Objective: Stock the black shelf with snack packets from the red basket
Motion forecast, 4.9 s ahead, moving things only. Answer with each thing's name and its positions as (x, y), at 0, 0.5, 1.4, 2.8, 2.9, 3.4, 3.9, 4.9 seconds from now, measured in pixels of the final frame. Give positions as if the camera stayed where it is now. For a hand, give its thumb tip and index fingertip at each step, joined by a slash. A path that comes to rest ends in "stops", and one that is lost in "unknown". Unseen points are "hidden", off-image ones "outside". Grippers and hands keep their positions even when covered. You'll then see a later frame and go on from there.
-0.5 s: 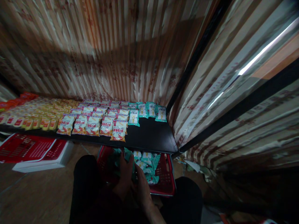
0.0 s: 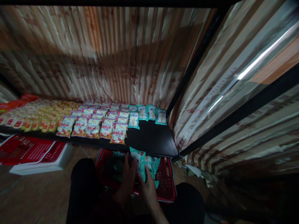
teal and white snack packet: (139, 164) (142, 156) (140, 144) (137, 127) (137, 127) (136, 124) stops
left hand: (136, 160)/(130, 154) (139, 161)/(135, 153) (137, 147)/(133, 142) (136, 138)/(134, 130) (136, 137)/(134, 130) (136, 135)/(134, 128) stops
right hand: (139, 173)/(143, 164) (145, 164)/(146, 157) (142, 150)/(144, 146) (139, 132)/(140, 130) (139, 131)/(140, 129) (138, 129)/(139, 127) (137, 130)/(139, 127) (137, 128)/(140, 125)

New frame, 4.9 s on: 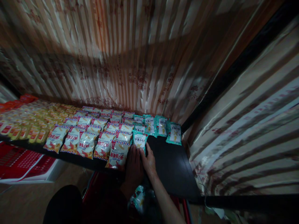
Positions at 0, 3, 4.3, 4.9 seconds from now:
teal and white snack packet: hidden (128, 220) (142, 219) (143, 223)
left hand: (139, 160)/(139, 149) (131, 207)/(126, 212) unknown
right hand: (142, 149)/(145, 143) (136, 203)/(138, 197) (159, 215)/(150, 223) (161, 223)/(152, 223)

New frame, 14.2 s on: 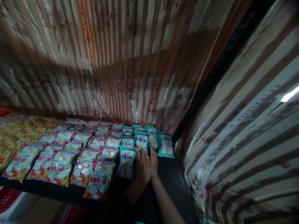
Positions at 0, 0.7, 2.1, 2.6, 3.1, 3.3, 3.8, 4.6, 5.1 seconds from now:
left hand: (149, 155)/(148, 148) (154, 203)/(156, 190) (98, 220)/(95, 216) unknown
right hand: (146, 152)/(148, 145) (153, 195)/(148, 182) outside outside outside outside outside outside outside

